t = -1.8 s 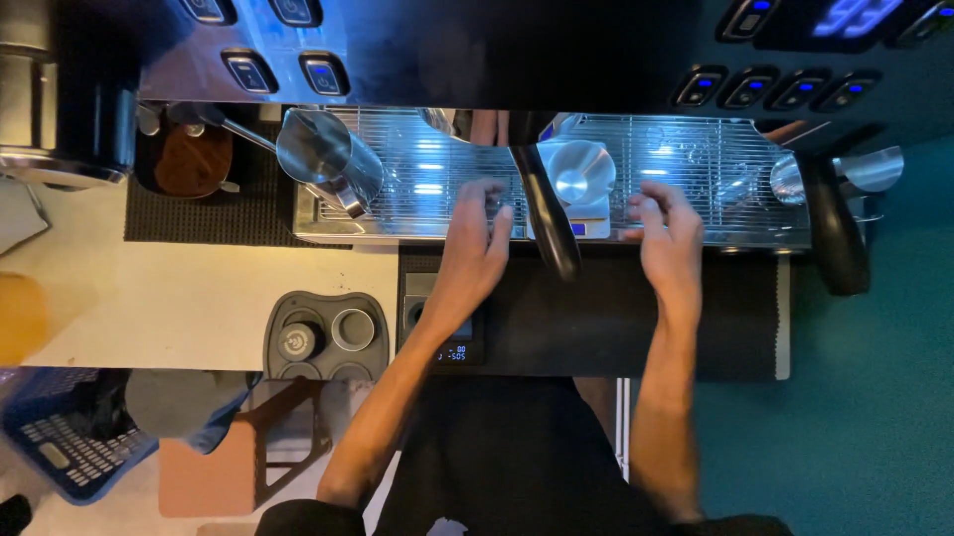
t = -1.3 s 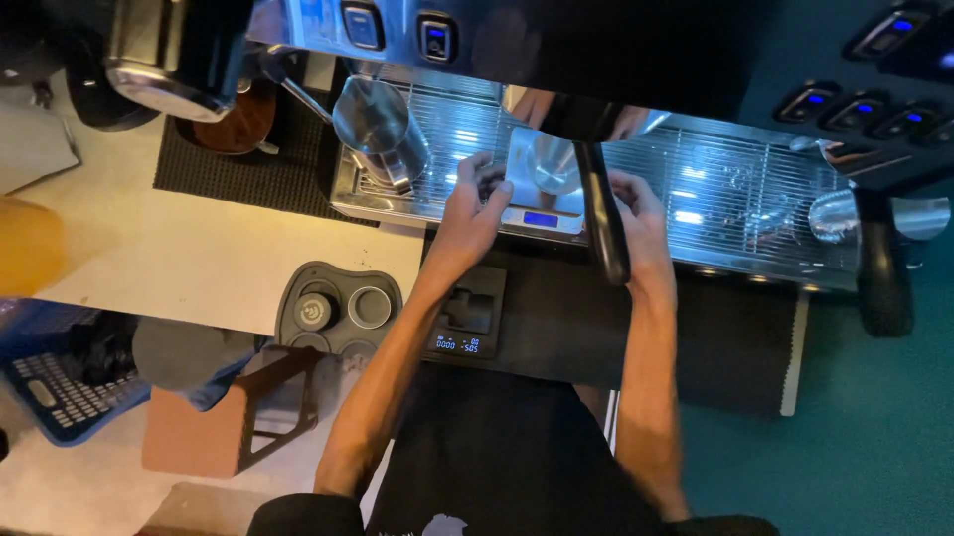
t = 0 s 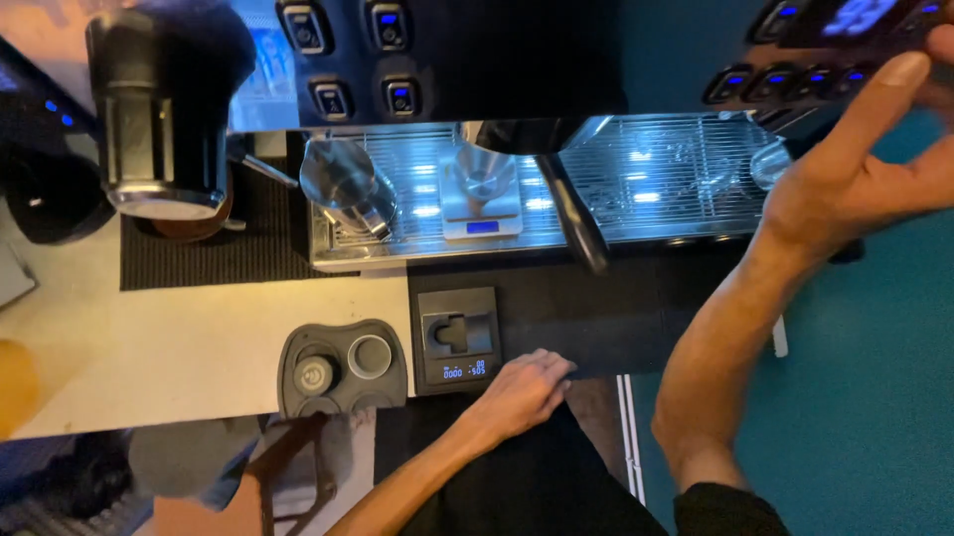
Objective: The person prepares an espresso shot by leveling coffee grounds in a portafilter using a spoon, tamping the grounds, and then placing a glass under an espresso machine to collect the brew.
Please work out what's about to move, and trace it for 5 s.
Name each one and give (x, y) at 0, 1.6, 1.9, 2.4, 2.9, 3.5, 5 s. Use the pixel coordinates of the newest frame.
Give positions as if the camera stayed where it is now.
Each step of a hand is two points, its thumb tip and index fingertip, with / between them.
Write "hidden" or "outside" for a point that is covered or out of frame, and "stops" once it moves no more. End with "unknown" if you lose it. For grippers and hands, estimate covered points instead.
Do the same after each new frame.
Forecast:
left hand: (567, 391)/(575, 373) outside (619, 359)/(617, 334) (619, 358)/(599, 314) (611, 365)/(588, 323) (617, 374)/(592, 329) (620, 369)/(596, 333)
right hand: (902, 74)/(943, 49) (603, 305)/(612, 307) (585, 310)/(605, 295) (589, 309)/(600, 289) (574, 331)/(562, 311) (569, 329)/(569, 322) (572, 326)/(581, 315)

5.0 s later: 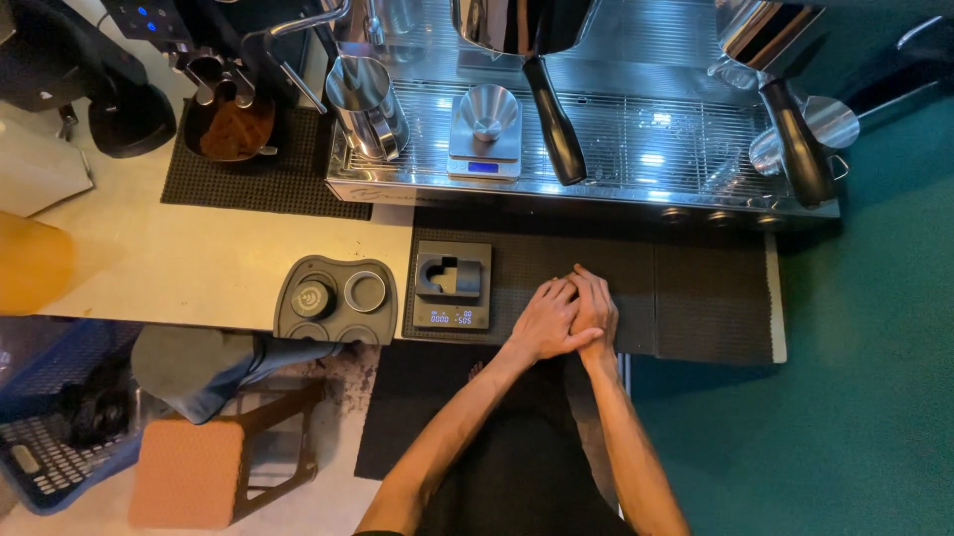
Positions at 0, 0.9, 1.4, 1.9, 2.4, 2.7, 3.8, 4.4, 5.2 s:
left hand: (602, 336)/(584, 304) (603, 330)/(584, 302) (602, 329)/(582, 302) (601, 330)/(581, 305) (602, 328)/(580, 304) (602, 328)/(580, 303) (601, 328)/(580, 304) (566, 348)/(565, 314) (390, 278)/(367, 257)
right hand: (560, 288)/(570, 278) (567, 282)/(574, 276) (577, 283)/(574, 275) (578, 284)/(574, 276) (578, 284)/(573, 275) (574, 282)/(574, 274) (576, 284)/(575, 274) (565, 284)/(573, 275) (530, 298)/(534, 288)

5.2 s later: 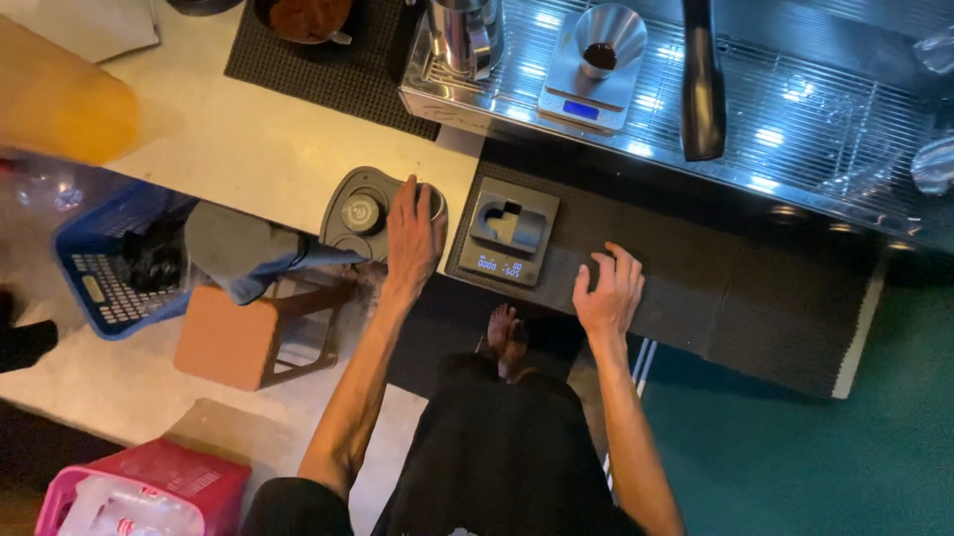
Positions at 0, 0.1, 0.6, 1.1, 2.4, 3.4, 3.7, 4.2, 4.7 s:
left hand: (444, 211)/(426, 184) (443, 223)/(418, 194) (335, 190)/(338, 176) (327, 188)/(339, 177) stops

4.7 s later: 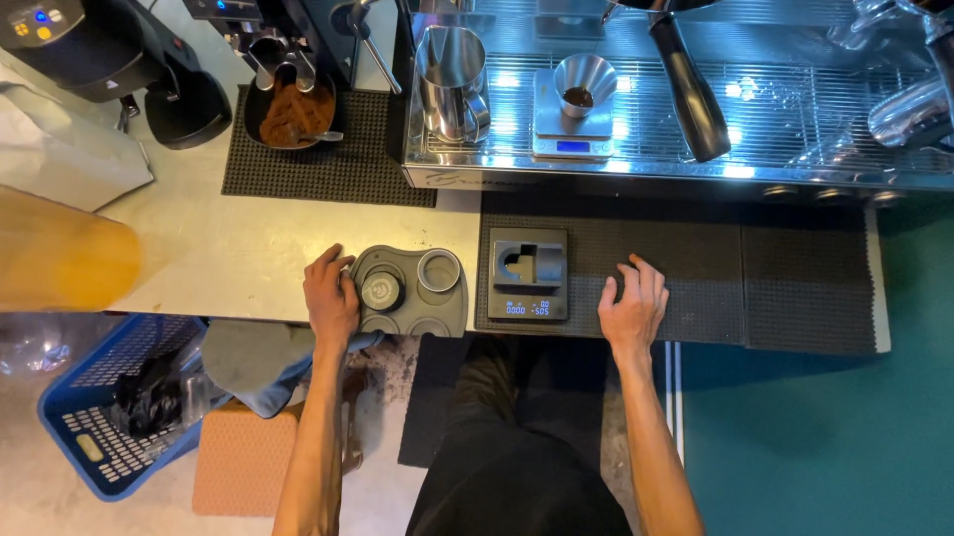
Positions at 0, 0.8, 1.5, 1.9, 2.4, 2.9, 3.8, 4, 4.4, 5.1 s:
left hand: (345, 274)/(354, 262) (334, 275)/(352, 261) (104, 107)/(51, 22) (111, 90)/(47, 11) (131, 87)/(46, 13) (116, 96)/(52, 18) (136, 99)/(51, 11) (113, 81)/(49, 9) (106, 91)/(44, 20) (57, 96)/(24, 35)

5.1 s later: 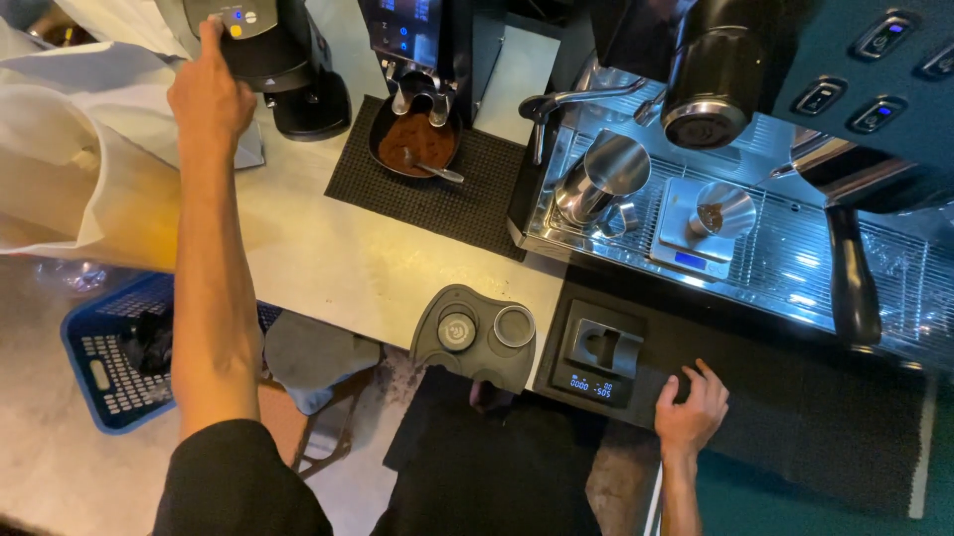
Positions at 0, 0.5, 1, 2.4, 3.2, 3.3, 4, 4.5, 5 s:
left hand: (227, 88)/(218, 29) (269, 88)/(258, 25) (302, 85)/(244, 12) (234, 98)/(197, 13) (229, 90)/(196, 35) (232, 90)/(201, 36) (237, 84)/(214, 42) (231, 83)/(211, 33) (230, 83)/(218, 30)

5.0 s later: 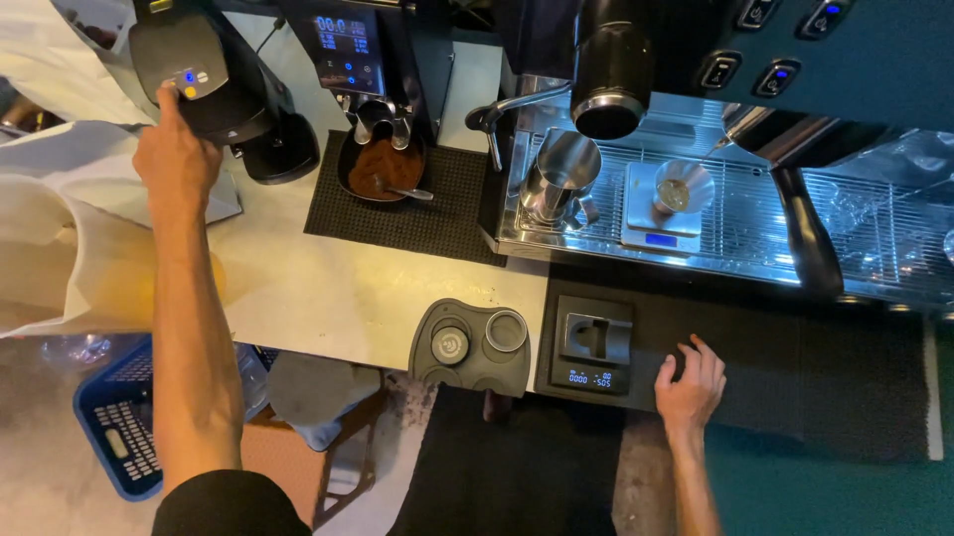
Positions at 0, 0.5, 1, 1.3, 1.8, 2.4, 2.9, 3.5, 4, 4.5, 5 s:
left hand: (192, 141)/(174, 94) (192, 143)/(177, 103) (204, 148)/(168, 86) (189, 138)/(179, 96) (409, 273)/(411, 272) (519, 363)/(505, 375) (514, 353)/(503, 370) (500, 357)/(495, 371) stops

